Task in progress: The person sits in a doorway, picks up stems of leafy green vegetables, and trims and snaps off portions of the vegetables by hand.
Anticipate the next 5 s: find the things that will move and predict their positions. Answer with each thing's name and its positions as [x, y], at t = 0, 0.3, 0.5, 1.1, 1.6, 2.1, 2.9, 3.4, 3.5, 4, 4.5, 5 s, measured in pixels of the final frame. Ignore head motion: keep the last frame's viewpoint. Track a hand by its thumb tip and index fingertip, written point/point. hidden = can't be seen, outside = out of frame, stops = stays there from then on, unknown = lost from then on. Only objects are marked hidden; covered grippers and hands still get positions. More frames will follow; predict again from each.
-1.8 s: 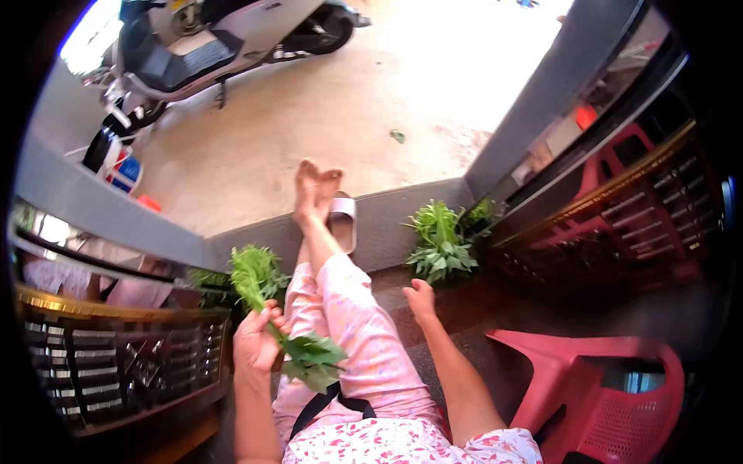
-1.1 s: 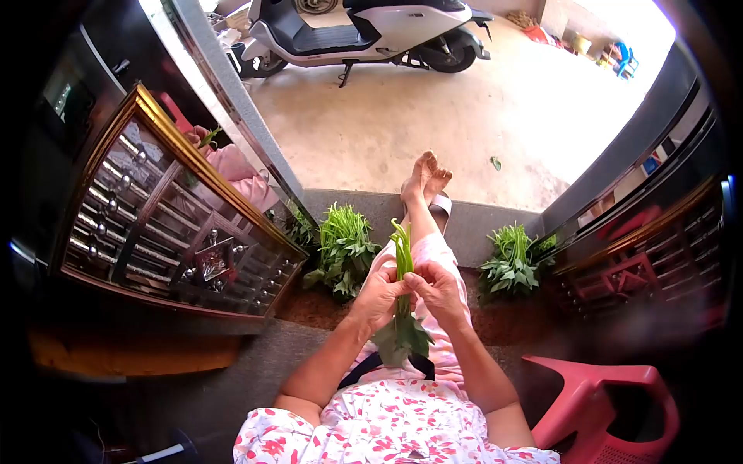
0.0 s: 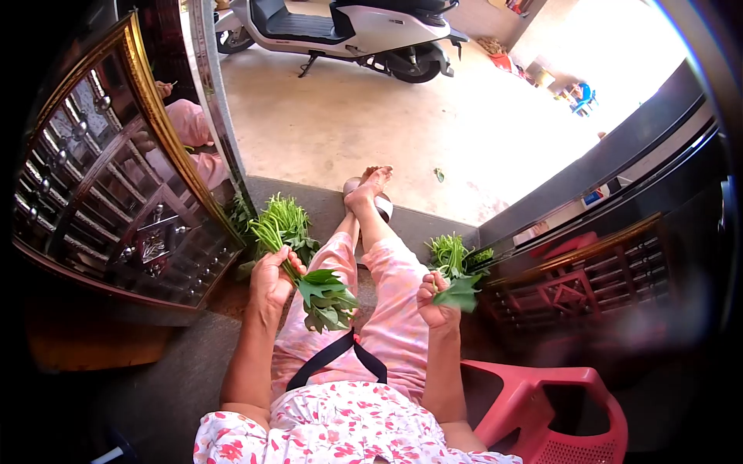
bunch of leafy green stems: [311, 288] [318, 294] [319, 302] [336, 318] [360, 329] [350, 313] [313, 283] [321, 298] [319, 300] [325, 313] [348, 329] [351, 333]
left hand: [285, 246]/[286, 251] [299, 248]/[301, 249] [307, 250]/[309, 252] [342, 267]/[344, 275] [373, 287]/[373, 290] [342, 262]/[347, 265] [285, 242]/[288, 248] [306, 246]/[310, 249] [309, 248]/[313, 249] [326, 257]/[334, 261] [364, 282]/[373, 291] [369, 282]/[372, 288]
right hand: [439, 272]/[435, 274] [437, 275]/[433, 277] [435, 275]/[430, 279] [436, 274]/[430, 274] [381, 274]/[378, 279] [415, 270]/[410, 274] [445, 273]/[447, 280] [443, 274]/[447, 282] [443, 273]/[446, 282] [439, 270]/[434, 275] [391, 272]/[381, 271] [407, 271]/[402, 276]

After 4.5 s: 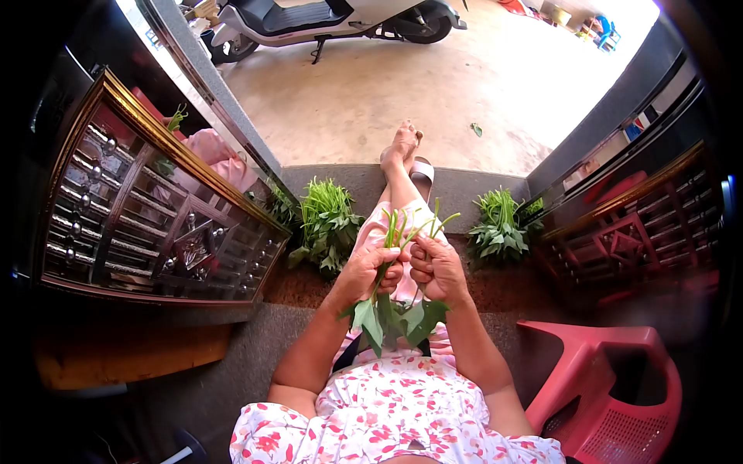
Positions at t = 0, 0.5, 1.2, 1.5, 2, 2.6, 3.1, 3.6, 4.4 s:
bunch of leafy green stems: [383, 302] [388, 305] [357, 289] [358, 290] [359, 292] [386, 308] [399, 311] [360, 282] [367, 283]
left hand: [394, 250]/[405, 258] [400, 249]/[404, 255] [344, 229]/[347, 237] [345, 230]/[348, 237] [347, 231]/[351, 239] [396, 252]/[396, 253] [416, 260]/[414, 264] [335, 227]/[345, 234] [337, 222]/[355, 230]
right hand: [423, 236]/[413, 236] [441, 232]/[436, 239] [472, 232]/[474, 236] [473, 233]/[475, 238] [478, 230]/[473, 235] [436, 237]/[429, 241] [426, 242]/[428, 250] [485, 227]/[480, 234] [485, 228]/[483, 235]

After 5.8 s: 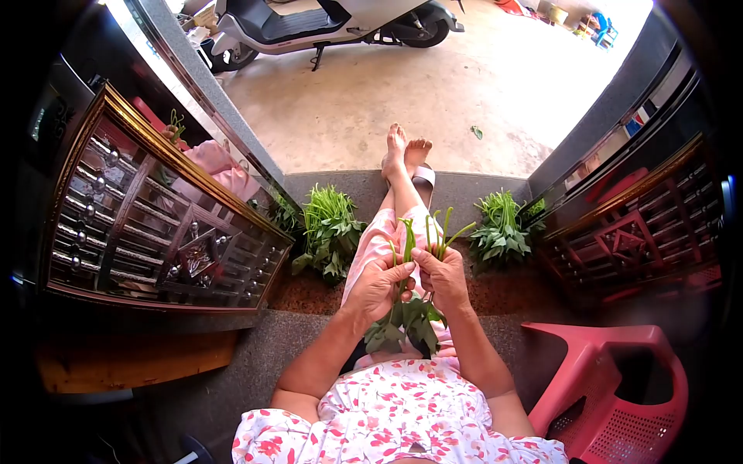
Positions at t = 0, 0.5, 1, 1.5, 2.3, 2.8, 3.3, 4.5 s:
bunch of leafy green stems: [404, 306] [407, 306] [407, 306] [418, 289] [454, 266] [457, 266] [458, 274] [421, 307]
left hand: [409, 265]/[413, 261] [405, 258]/[414, 257] [403, 257]/[412, 258] [363, 236]/[371, 243] [314, 229]/[322, 231] [317, 230]/[326, 233] [320, 231]/[328, 234] [403, 257]/[416, 259]
right hand: [417, 250]/[418, 258] [421, 250]/[422, 255] [420, 251]/[419, 256] [457, 237]/[458, 245] [489, 236]/[488, 240] [487, 238]/[487, 242] [489, 234]/[483, 238] [444, 238]/[434, 252]

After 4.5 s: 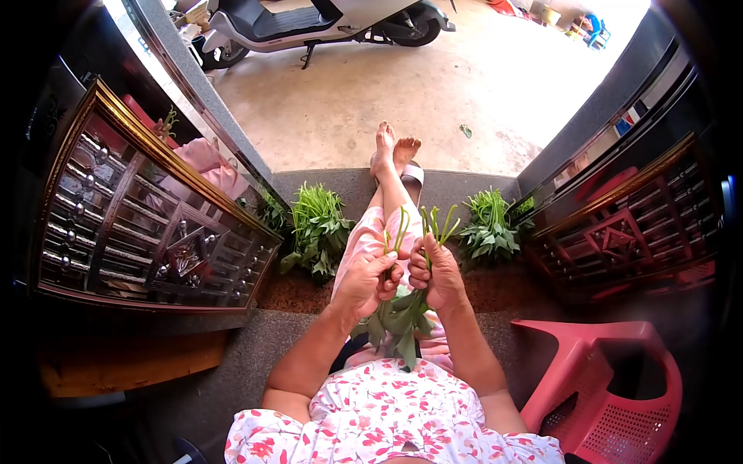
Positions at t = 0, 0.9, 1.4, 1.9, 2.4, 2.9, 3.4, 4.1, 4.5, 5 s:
bunch of leafy green stems: [411, 304] [433, 285] [433, 284] [430, 286] [433, 286] [433, 288] [412, 305] [423, 298] [432, 294] [432, 296]
left hand: [392, 254]/[405, 256] [312, 226]/[322, 230] [323, 232]/[331, 236] [327, 234]/[337, 239] [335, 234]/[345, 239] [343, 236]/[354, 241] [395, 260]/[403, 267] [384, 255]/[395, 267] [356, 242]/[368, 249] [355, 242]/[366, 247]
right hand: [433, 235]/[423, 249] [472, 228]/[472, 238] [472, 231]/[474, 242] [469, 234]/[473, 243] [471, 235]/[473, 245] [469, 236]/[468, 243] [421, 249]/[427, 258] [450, 237]/[451, 246] [468, 233]/[467, 241] [467, 235]/[465, 239]

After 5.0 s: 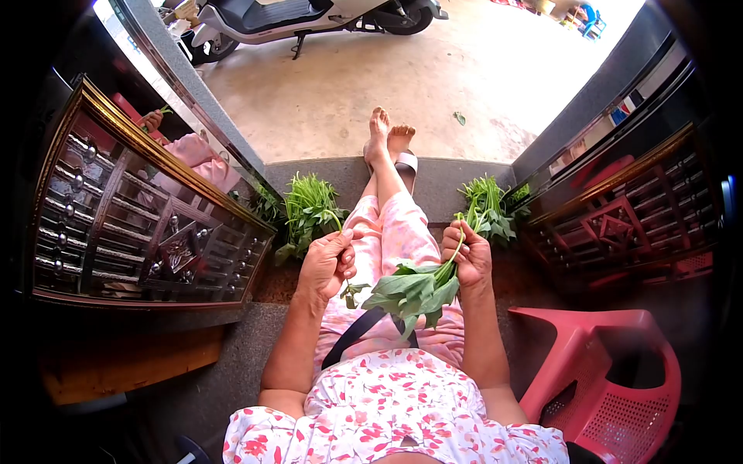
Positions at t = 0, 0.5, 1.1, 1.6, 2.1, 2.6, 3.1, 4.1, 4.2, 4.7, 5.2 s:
bunch of leafy green stems: [430, 285] [433, 285] [429, 283] [413, 291] [416, 285] [423, 279] [427, 281] [430, 284] [434, 278] [507, 257] [497, 244]
left hand: [348, 232]/[360, 236] [354, 234]/[367, 239] [350, 230]/[369, 233] [374, 238]/[386, 248] [397, 252]/[406, 264] [385, 246]/[406, 260] [406, 274]/[416, 270] [416, 276]/[422, 279] [408, 266]/[414, 270] [374, 246]/[375, 252] [380, 251]/[378, 254]
right hand: [464, 222]/[462, 226] [467, 221]/[464, 225] [465, 218]/[456, 223] [410, 236]/[411, 241] [422, 228]/[422, 240] [451, 221]/[446, 228] [458, 219]/[450, 225] [458, 219]/[449, 227] [469, 228]/[462, 224] [529, 226]/[528, 218] [497, 229]/[501, 226]

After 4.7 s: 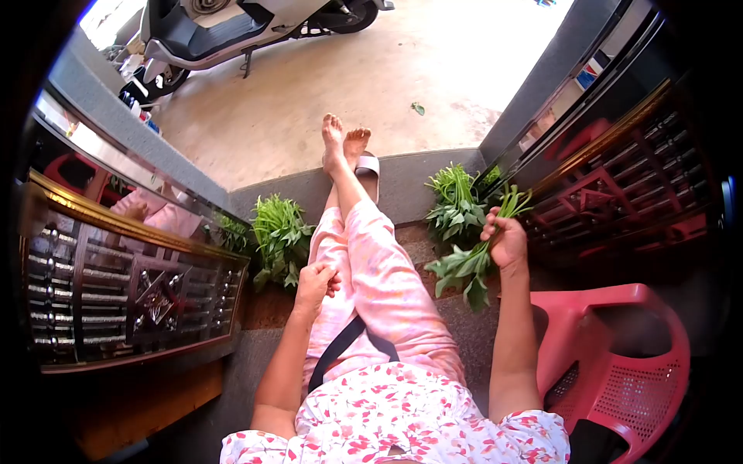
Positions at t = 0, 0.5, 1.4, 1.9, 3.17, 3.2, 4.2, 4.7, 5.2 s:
bunch of leafy green stems: [481, 253] [473, 236] [468, 207] stops
bunch of leafy green stems: hidden hidden [278, 232] [278, 232] [277, 221] [275, 221] [295, 266] [339, 298] [353, 308]
left hand: [335, 267]/[338, 273] [347, 268]/[346, 271] [330, 266]/[325, 258] [335, 255]/[321, 245] [275, 222]/[272, 219] [273, 223]/[270, 218] [292, 240]/[296, 241] [342, 274]/[345, 266] [350, 281]/[357, 279]
right hand: [498, 219]/[496, 210] [470, 220]/[473, 216] [405, 186]/[404, 180] [359, 197]/[358, 195] [371, 181]/[368, 179] [371, 181]/[368, 180] [360, 224]/[354, 225] [348, 260]/[346, 262] [359, 274]/[362, 278]

